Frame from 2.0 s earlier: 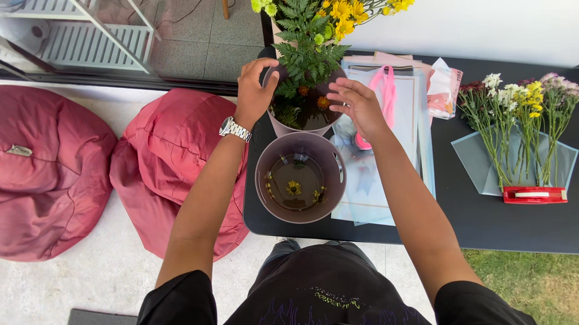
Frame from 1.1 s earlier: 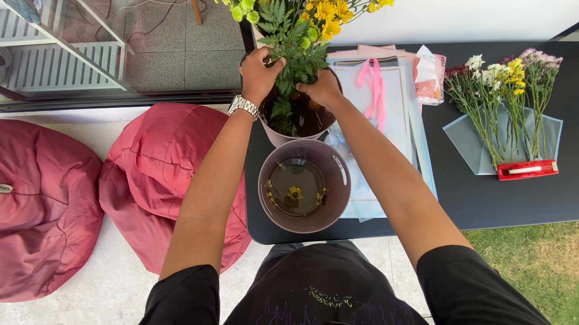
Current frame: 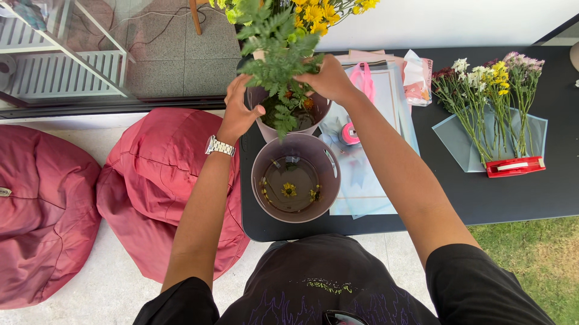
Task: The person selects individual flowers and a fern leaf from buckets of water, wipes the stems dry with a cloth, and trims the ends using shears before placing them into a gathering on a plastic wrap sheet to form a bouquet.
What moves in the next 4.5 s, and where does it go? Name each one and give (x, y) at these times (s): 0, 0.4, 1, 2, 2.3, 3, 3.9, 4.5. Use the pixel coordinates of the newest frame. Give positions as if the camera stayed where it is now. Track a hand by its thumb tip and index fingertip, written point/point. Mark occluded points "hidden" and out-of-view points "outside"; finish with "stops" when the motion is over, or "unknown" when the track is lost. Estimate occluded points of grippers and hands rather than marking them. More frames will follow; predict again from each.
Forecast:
green fern leaf: (279, 56) (240, 62) (241, 50) (233, 45) (241, 42) (227, 46) (210, 41) (221, 31)
left hand: (263, 108)/(253, 77) (256, 106)/(264, 98) (245, 58)/(231, 52) (274, 79)/(259, 80) (272, 69)/(251, 79) (264, 73)/(262, 78) (276, 84)/(271, 84) (284, 77)/(279, 69)
right hand: (293, 76)/(297, 68) (284, 62)/(281, 62) (283, 68)/(279, 60) (271, 83)/(269, 97) (300, 74)/(280, 82) (286, 88)/(291, 65) (311, 77)/(283, 95) (390, 103)/(345, 106)

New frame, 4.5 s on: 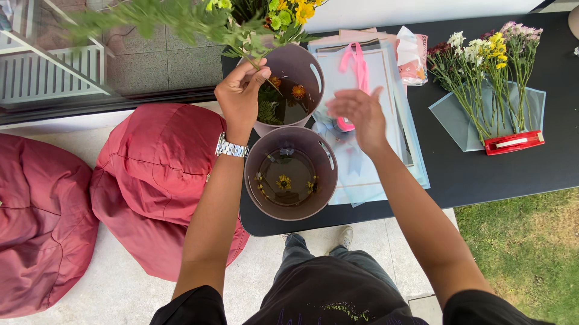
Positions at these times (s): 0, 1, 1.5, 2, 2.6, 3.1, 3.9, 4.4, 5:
green fern leaf: (194, 23) (508, 143) outside outside (533, 106) (533, 138) outside outside outside
checkered cloth: hidden hidden hidden (571, 63) (571, 63) (576, 65) outside outside outside
left hand: (268, 70)/(262, 60) (503, 210)/(499, 202) (562, 204)/(556, 204) outside (568, 145)/(558, 141) (574, 160)/(566, 160) outside outside outside
right hand: (382, 92)/(334, 96) (508, 238)/(501, 224) (540, 225)/(538, 215) (578, 184)/(574, 178) outside outside outside outside outside

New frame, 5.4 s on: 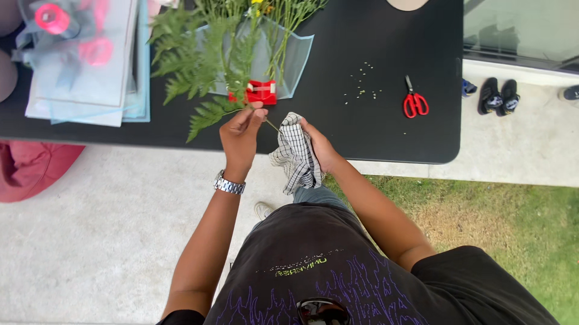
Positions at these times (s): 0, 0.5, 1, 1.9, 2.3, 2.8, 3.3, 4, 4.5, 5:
green fern leaf: (206, 68) (256, 47) (305, 38) (315, 45) (314, 45) (312, 48) (312, 51) (305, 63) (301, 65) (290, 49)
checkered cloth: (297, 153) (430, 43) (419, 30) stops
red-handled scissors: (413, 100) (413, 100) (413, 100) (383, 93) (380, 89) (381, 86) (379, 91) (374, 95) (372, 99) (407, 105)
left hand: (262, 110)/(260, 104) (305, 86)/(303, 86) (340, 73)/(337, 75) (342, 67)/(338, 67) (340, 70)/(336, 70) (338, 73)/(333, 73) (338, 76)/(333, 77) (333, 88)/(328, 90) (330, 88)/(324, 91) (325, 79)/(322, 74)
right hand: (303, 118)/(289, 128) (464, 22)/(451, 19) (411, 94)/(414, 97) (383, 97)/(366, 111) (381, 95)/(363, 109) (373, 93)/(362, 108) (365, 99)/(363, 114) (366, 100)/(359, 118) (363, 105)/(356, 122) (398, 120)/(410, 113)

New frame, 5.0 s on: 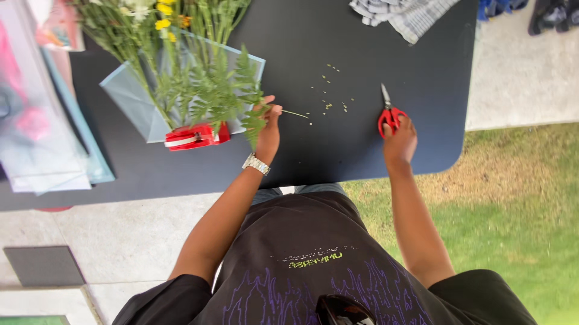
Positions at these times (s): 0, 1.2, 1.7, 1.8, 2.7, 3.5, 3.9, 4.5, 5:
green fern leaf: (215, 95) (128, 5) (146, 3) (144, 6) outside (168, 6) outside stops
bunch of mixed flowers: (167, 36) (167, 36) (167, 36) (167, 36) (165, 16) (163, 9) (168, 19) stops
red-handled scissors: (389, 114) (374, 115) stops
left hand: (276, 105)/(272, 97) (154, 70)/(152, 62) (175, 79)/(151, 75) (173, 78)/(150, 73) (168, 67)/(171, 63) (200, 71)/(200, 68) (186, 77)/(190, 75) (190, 79)/(190, 81) (163, 80)/(161, 76)
right hand: (383, 126)/(398, 116) (167, 82)/(168, 80) (178, 78)/(186, 77) (177, 77)/(187, 79) (187, 74)/(197, 73) (185, 72)/(202, 66) (198, 86)/(204, 74) (218, 69)/(227, 75) (218, 78)/(223, 78)

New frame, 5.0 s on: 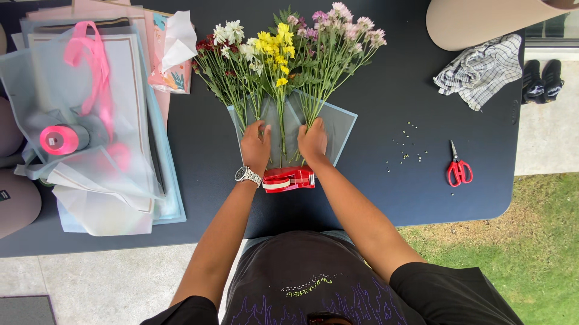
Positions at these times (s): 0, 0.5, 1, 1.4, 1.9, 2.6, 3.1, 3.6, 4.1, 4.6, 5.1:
green fern leaf: (285, 20) (285, 22) (286, 24) (286, 26) hidden hidden hidden hidden hidden (281, 35) (282, 38)
bunch of mixed flowers: (284, 77) (272, 74) (275, 73) (277, 79) (278, 76) (279, 77) (278, 76) (276, 74) (275, 75) (274, 85) (278, 91)
red tape dispenser: (289, 180) (289, 180) (289, 180) (289, 180) (289, 180) (290, 181) (292, 182) (336, 170) (379, 79) (379, 86) (379, 86)
translucent blue plastic wrap sheet: (289, 134) (289, 134) (289, 134) (289, 134) (289, 134) (289, 134) (289, 134) (289, 134) (289, 134) (261, 140) (268, 142)
left hand: (268, 126)/(263, 123) (250, 127)/(237, 125) (263, 120)/(256, 115) (272, 126)/(249, 120) (273, 126)/(257, 115) (292, 142)/(256, 122) (282, 140)/(266, 127) (283, 137)/(269, 128) (286, 140)/(273, 133) (288, 149)/(268, 141) (288, 149)/(266, 136)
right hand: (306, 127)/(310, 127) (292, 124)/(304, 113) (281, 132)/(288, 118) (285, 127)/(296, 120) (288, 124)/(296, 107) (287, 202)/(289, 166) (301, 193)/(298, 172) (349, 180)/(343, 158) (370, 99)/(392, 84) (316, 121)/(317, 113) (288, 137)/(294, 140)

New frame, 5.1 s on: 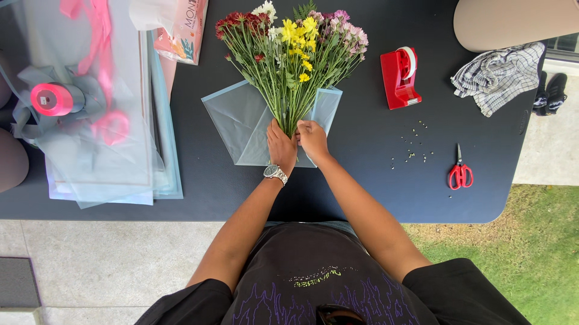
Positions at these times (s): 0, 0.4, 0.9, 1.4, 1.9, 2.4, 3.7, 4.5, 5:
bunch of mixed flowers: (291, 70) (302, 62) (289, 64) (288, 68) (289, 68) (288, 68) (280, 70) stops
translucent blue plastic wrap sheet: (276, 124) (272, 120) (276, 124) (273, 121) (278, 122) (277, 123) (267, 126) (264, 125) (262, 121)
left hand: (296, 134)/(274, 118) (296, 133)/(279, 112) (291, 132)/(271, 112) (291, 137)/(272, 117) (292, 136)/(273, 117) (290, 136)/(272, 117) (298, 151)/(300, 141) (282, 150)/(280, 135) (273, 122)/(262, 111)
right hand: (298, 121)/(302, 125) (294, 123)/(300, 114) (308, 128)/(313, 112) (327, 139)/(321, 140) (346, 138)/(328, 140) (338, 143)/(333, 145) (316, 142)/(313, 148) (305, 94)/(301, 92) (282, 141)/(300, 132)

